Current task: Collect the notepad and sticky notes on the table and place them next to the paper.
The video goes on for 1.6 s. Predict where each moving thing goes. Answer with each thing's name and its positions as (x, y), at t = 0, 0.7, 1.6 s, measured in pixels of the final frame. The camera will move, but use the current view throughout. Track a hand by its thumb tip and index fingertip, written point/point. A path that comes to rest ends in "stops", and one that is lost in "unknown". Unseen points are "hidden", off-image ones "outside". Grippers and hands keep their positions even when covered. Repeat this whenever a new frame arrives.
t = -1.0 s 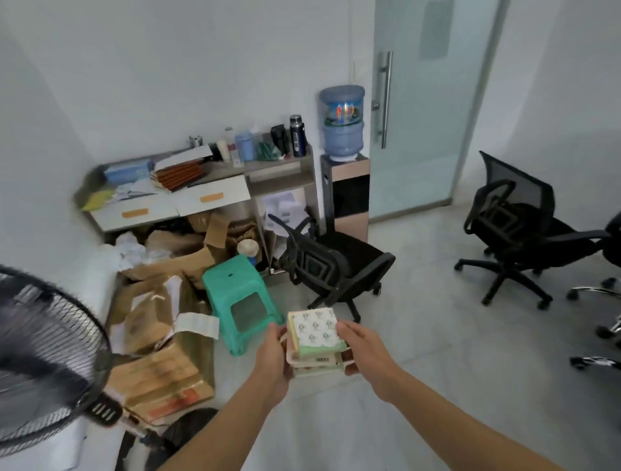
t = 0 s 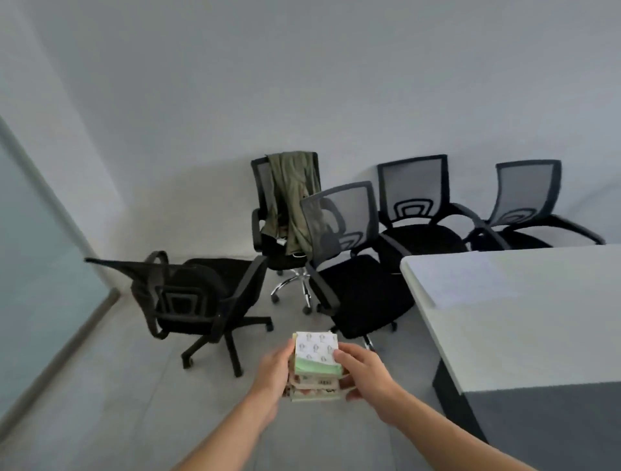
stack of notepad and sticky notes: (316, 364) (434, 277) (475, 312)
left hand: (296, 341)/(314, 353) (426, 262)/(437, 266) (437, 291)/(457, 283)
right hand: (335, 354)/(325, 350) (440, 284)/(452, 284) (476, 315)/(491, 323)

